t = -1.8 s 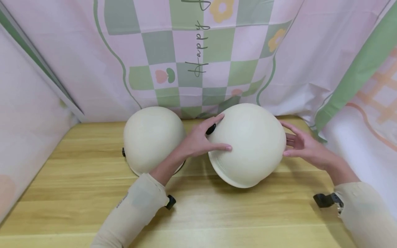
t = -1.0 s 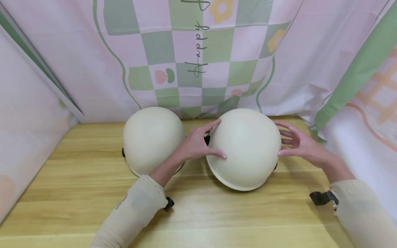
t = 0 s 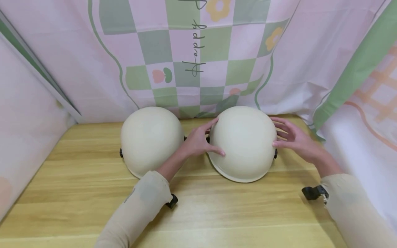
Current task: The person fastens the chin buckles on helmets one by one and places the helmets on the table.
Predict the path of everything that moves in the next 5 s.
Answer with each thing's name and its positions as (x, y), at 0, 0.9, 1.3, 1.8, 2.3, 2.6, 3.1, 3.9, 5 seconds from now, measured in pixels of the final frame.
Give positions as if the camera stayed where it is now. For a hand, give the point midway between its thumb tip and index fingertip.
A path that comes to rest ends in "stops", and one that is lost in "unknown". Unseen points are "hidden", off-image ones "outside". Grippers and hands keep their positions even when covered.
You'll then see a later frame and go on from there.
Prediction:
left hand: (230, 134) (230, 132) (229, 131) (225, 126) (197, 122) (176, 122) (149, 125) (138, 133) (136, 136)
right hand: (278, 131) (277, 126) (276, 125) (272, 117) (242, 118) (223, 125) (200, 132) (184, 132) (182, 131)

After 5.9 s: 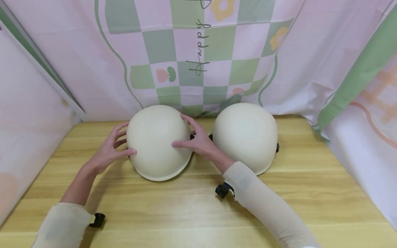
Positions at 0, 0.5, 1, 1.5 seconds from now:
right hand: (186, 128) (187, 126) (188, 122) (186, 117)

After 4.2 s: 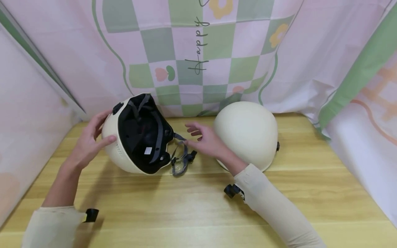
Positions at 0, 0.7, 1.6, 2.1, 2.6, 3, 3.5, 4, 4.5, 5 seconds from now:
left hand: (124, 122) (107, 118) (116, 133) (114, 139) (114, 138) (113, 135) (121, 134) (127, 139) (129, 138) (135, 137)
right hand: (193, 134) (195, 146) (199, 157) (201, 153) (199, 147) (198, 136) (194, 132) (188, 124) (182, 124) (174, 130)

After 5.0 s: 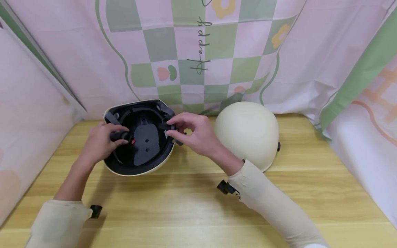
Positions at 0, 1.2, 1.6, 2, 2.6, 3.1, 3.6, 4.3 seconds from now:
left hand: (136, 136) (131, 128) (129, 126) (130, 124) (127, 126) (131, 131) stops
right hand: (176, 129) (157, 106) (154, 118) (155, 126) (151, 128) stops

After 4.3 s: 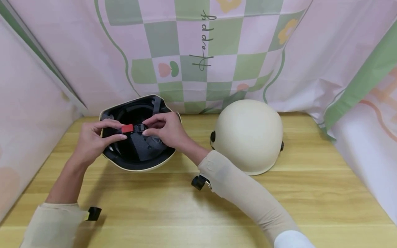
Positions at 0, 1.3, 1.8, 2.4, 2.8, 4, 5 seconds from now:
cream helmet: (138, 133) (140, 133) (140, 134) (141, 135) (141, 136) (144, 139) (144, 141)
left hand: (133, 132) (136, 134) (127, 128) (119, 120) (121, 121) (121, 116) (118, 118)
right hand: (151, 128) (149, 133) (156, 136) (176, 112) (179, 114) (186, 124) (186, 131)

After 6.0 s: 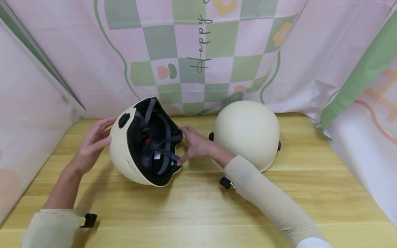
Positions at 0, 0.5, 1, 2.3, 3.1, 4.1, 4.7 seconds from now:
cream helmet: (145, 142) (141, 146) (139, 148) (144, 148) (154, 140) (155, 145) (155, 148)
left hand: (122, 128) (119, 127) (119, 128) (125, 129) (133, 135) stops
right hand: (186, 144) (184, 151) (180, 129) (159, 109) (196, 115) (192, 124) (192, 132)

